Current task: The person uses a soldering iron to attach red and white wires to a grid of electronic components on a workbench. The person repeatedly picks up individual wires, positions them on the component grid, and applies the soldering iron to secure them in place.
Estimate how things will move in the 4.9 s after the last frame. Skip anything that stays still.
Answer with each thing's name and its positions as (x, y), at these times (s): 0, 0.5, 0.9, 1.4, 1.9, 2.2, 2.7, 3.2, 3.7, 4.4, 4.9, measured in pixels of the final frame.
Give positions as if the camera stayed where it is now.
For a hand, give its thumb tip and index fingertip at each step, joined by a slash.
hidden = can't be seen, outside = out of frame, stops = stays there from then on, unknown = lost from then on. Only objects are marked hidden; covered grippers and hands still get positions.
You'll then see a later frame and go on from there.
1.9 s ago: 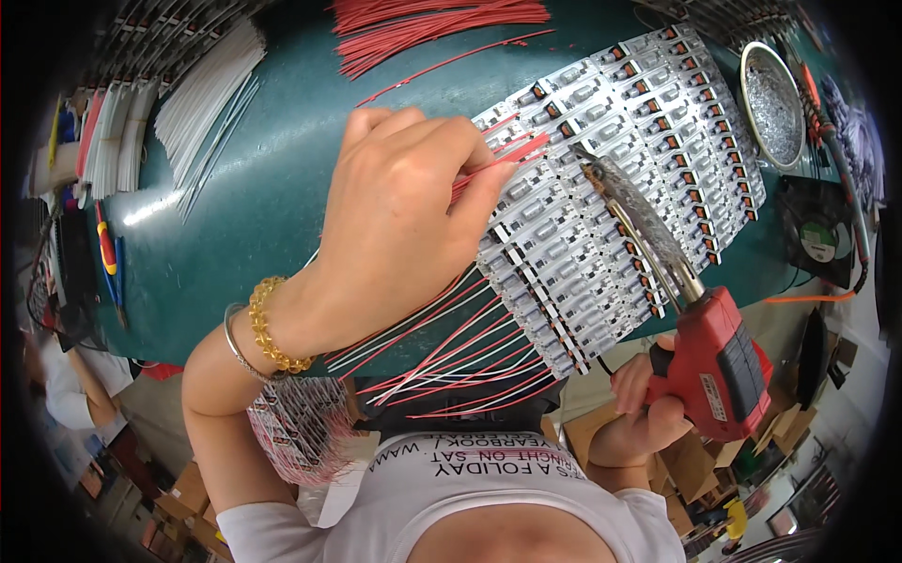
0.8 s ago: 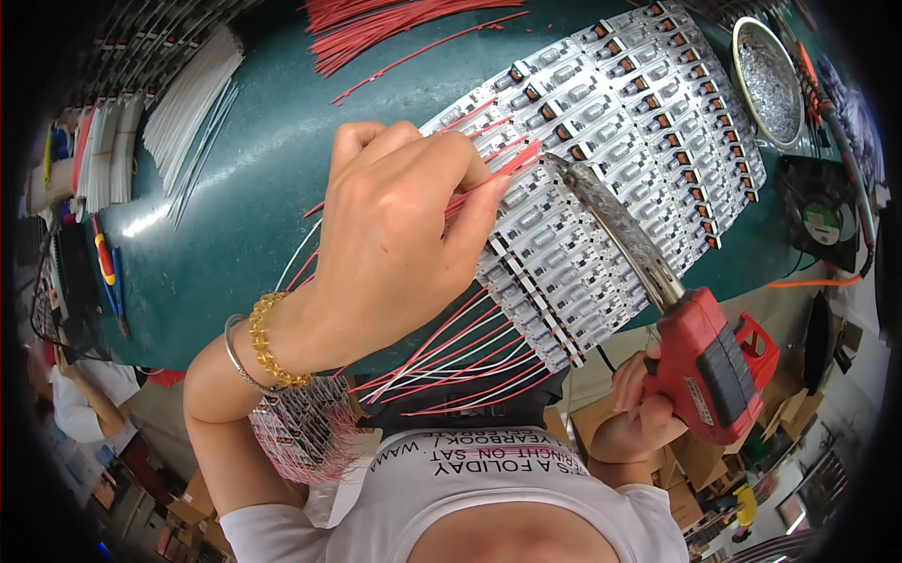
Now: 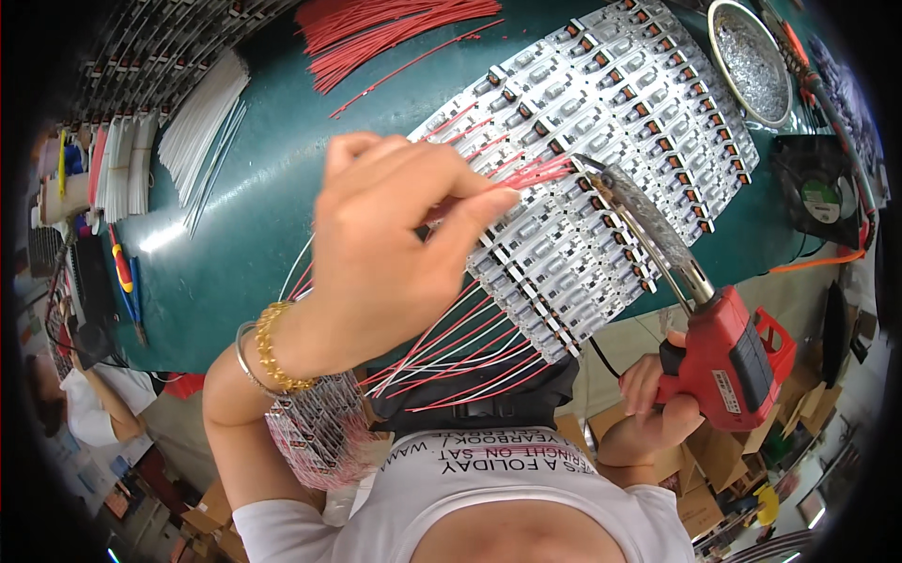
red soldering gun: (719, 325) (692, 325) (699, 334) (719, 341) (701, 337) (700, 343) (718, 352) (700, 351) (697, 358) (718, 367) (698, 366)
bunch of red wires: (500, 184) (495, 199) (496, 197) (497, 170) (516, 208) (520, 209) (522, 204) (524, 234) (528, 231) (541, 240) (536, 246)
left hand: (486, 192)/(469, 202) (498, 200)/(484, 212) (501, 198)/(483, 210) (488, 188)/(475, 199) (517, 211)/(501, 227) (516, 209)/(503, 228) (512, 210)/(500, 221) (526, 233)/(510, 247) (526, 230)/(511, 244) (532, 245)/(527, 246) (538, 246)/(526, 260)
right hand: (690, 418)/(669, 318) (669, 409)/(656, 334) (668, 417)/(664, 325) (685, 426)/(673, 328) (676, 423)/(660, 342) (669, 427)/(660, 343) (681, 433)/(675, 338) (669, 434)/(663, 353) (664, 435)/(662, 357) (684, 444)/(679, 355) (674, 441)/(661, 366)

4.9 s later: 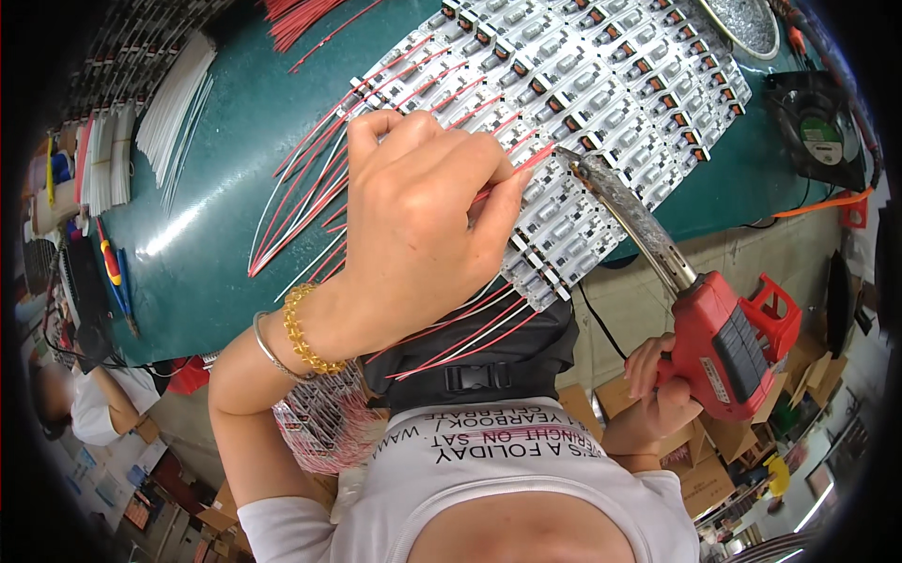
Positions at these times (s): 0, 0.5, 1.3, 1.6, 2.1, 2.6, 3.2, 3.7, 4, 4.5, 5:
red soldering gun: (708, 314) (715, 326) (704, 325) (715, 328) (722, 339) (699, 340) (729, 328) (724, 312) (731, 323) (725, 358) (708, 358)
bunch of red wires: (509, 176) (510, 172) (522, 184) (526, 188) (565, 193) (565, 194) hidden hidden hidden hidden hidden
bunch of red wires: hidden hidden hidden hidden hidden hidden hidden outside (419, 27) (539, 230) (548, 232)
right hand: (687, 399)/(667, 318) (679, 411)/(677, 312) (677, 404)/(669, 331) (689, 411)/(679, 320) (697, 418)/(685, 327) (678, 413)/(667, 339) (699, 402)/(688, 318) (694, 375)/(686, 313) (700, 386)/(693, 316) (700, 431)/(684, 337) (682, 427)/(673, 348)

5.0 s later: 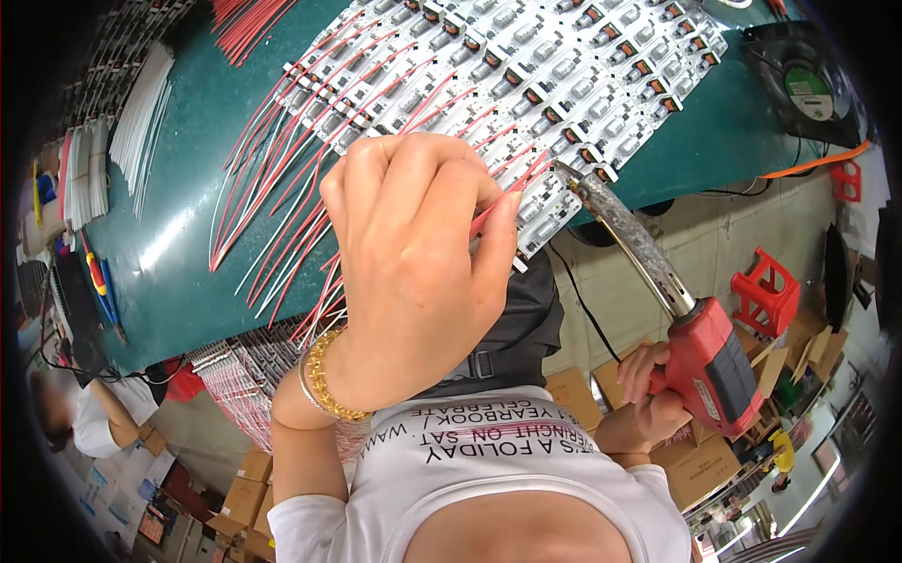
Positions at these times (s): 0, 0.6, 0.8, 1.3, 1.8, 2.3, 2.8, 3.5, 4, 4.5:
red soldering gun: (700, 335) (714, 333) (723, 335) (706, 350) (711, 346) (718, 351) (706, 353) (817, 338) (827, 303) (836, 256)
bunch of red wires: (500, 200) (500, 199) (497, 171) (514, 221) (516, 223) (533, 234) (535, 233) outside (279, 13) (279, 13)
left hand: (488, 200)/(484, 202) (491, 199)/(485, 201) (480, 190)/(472, 191) (517, 211)/(512, 225) (518, 209)/(515, 228) (529, 228)/(527, 233) (529, 227)/(528, 232) outside (160, 130)/(155, 109) (157, 130)/(159, 118)
right hand: (673, 412)/(661, 325) (684, 412)/(667, 312) (694, 415)/(674, 315) (679, 427)/(665, 335) (679, 421)/(672, 329) (683, 427)/(671, 332) (673, 425)/(666, 347) (774, 360)/(804, 319) unknown

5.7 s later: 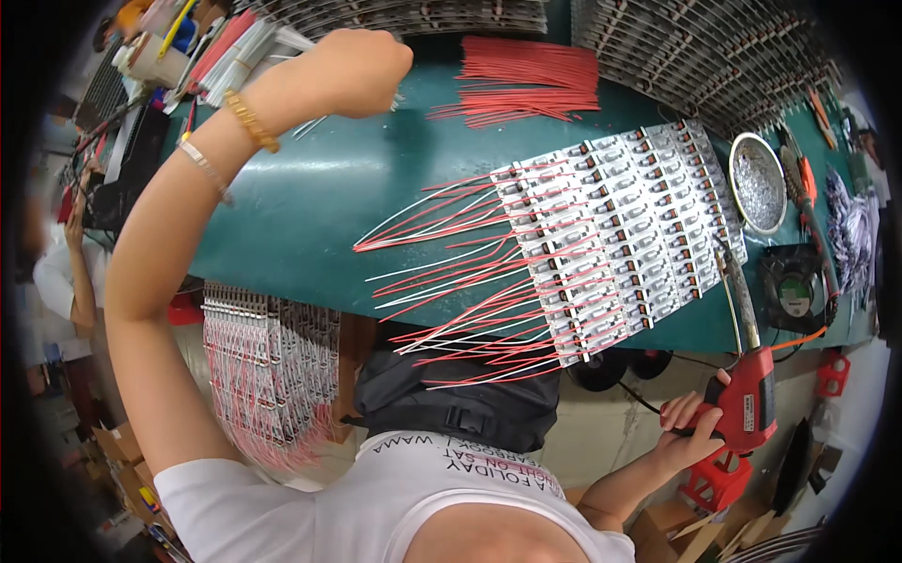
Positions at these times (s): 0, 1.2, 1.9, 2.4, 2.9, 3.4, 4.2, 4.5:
red soldering gun: (748, 377) (699, 275) (695, 278) (691, 278) (701, 300) (695, 294) (695, 300) (701, 305)
bunch of white wires: (393, 99) (512, 169) (513, 169) (513, 170) (511, 169) (506, 174) (505, 175) (517, 174)
left hand: (384, 89)/(375, 88) (550, 157)/(535, 155) (550, 160)/(535, 158) (549, 159)/(534, 157) (550, 166)/(551, 161) (550, 169)/(541, 168) (555, 171)/(540, 171) (559, 171)/(553, 165)
right hand: (720, 413)/(725, 368) (681, 333)/(671, 309) (674, 340)/(669, 303) (668, 341)/(669, 299) (668, 366)/(677, 322) (679, 352)/(667, 317) (676, 359)/(668, 319) (681, 365)/(667, 318)

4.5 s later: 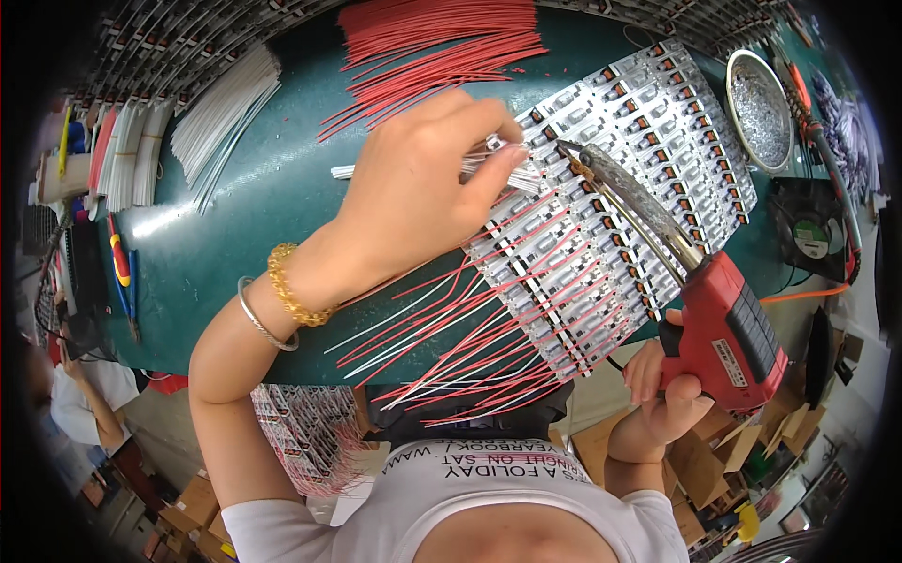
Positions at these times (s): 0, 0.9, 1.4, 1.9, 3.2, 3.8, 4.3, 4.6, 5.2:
red soldering gun: (715, 294) (711, 307) (717, 313) (692, 313) (698, 329) (706, 336) (711, 345) (713, 343) (719, 348)
bunch of white wires: (454, 172) (451, 188) (464, 202) (460, 203) (470, 218) (470, 214) (491, 229) (487, 226) (510, 192)
left hand: (509, 153)/(498, 147) (514, 170)/(497, 171) (519, 186)/(517, 181) (516, 185)/(512, 185) (528, 200)/(522, 201) (530, 198)/(528, 198) (542, 213)/(544, 204) (538, 205)/(538, 196) (511, 156)/(517, 149)
right hand: (694, 388)/(674, 300) (688, 400)/(671, 314) (701, 403)/(677, 317) (677, 400)/(659, 331) (681, 414)/(664, 339) (686, 418)/(670, 333) (693, 425)/(677, 340) (695, 425)/(680, 338) unknown

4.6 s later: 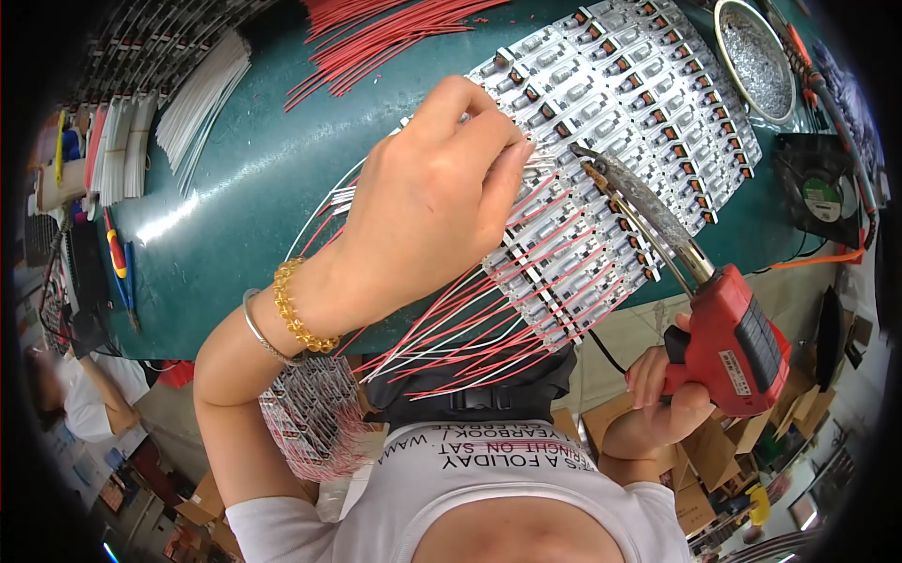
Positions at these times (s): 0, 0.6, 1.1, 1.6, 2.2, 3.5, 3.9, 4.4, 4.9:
red soldering gun: (722, 307) (728, 313) (734, 319) (735, 310) (722, 308) (733, 339) (708, 325) (718, 334) (728, 348)
bunch of white wires: (454, 179) (464, 132) (421, 154) (438, 159) (452, 190) (481, 207) (473, 219) (479, 220) (497, 232)
left hand: (509, 153)/(507, 143) (463, 94)/(468, 85) (522, 170)/(501, 173) (512, 172)/(502, 169) (519, 171)/(504, 180) (532, 191)/(521, 196) (535, 190)/(520, 201) (535, 191)/(522, 202) (549, 212)/(534, 223)

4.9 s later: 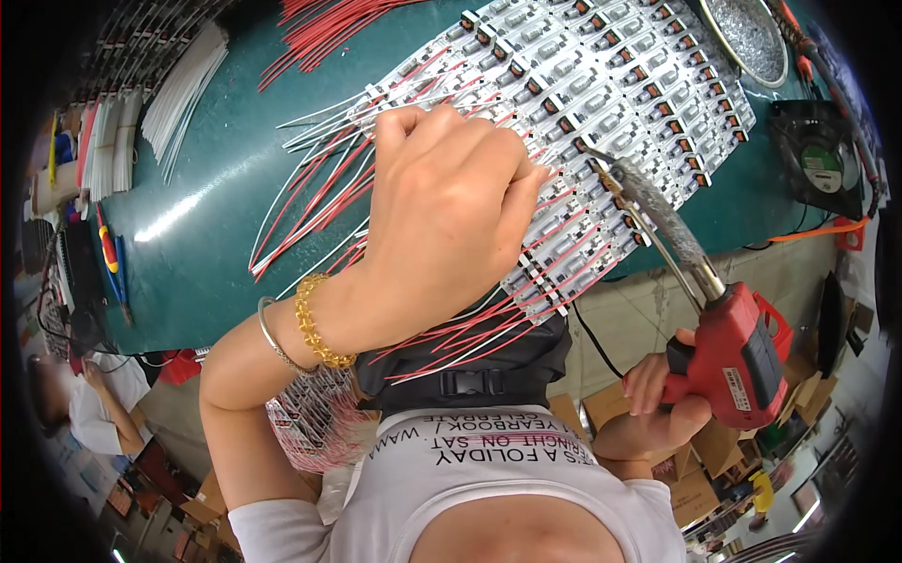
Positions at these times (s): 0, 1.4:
bunch of white wires: (472, 197) (490, 215)
left hand: (527, 175)/(511, 186) (538, 193)/(528, 200)

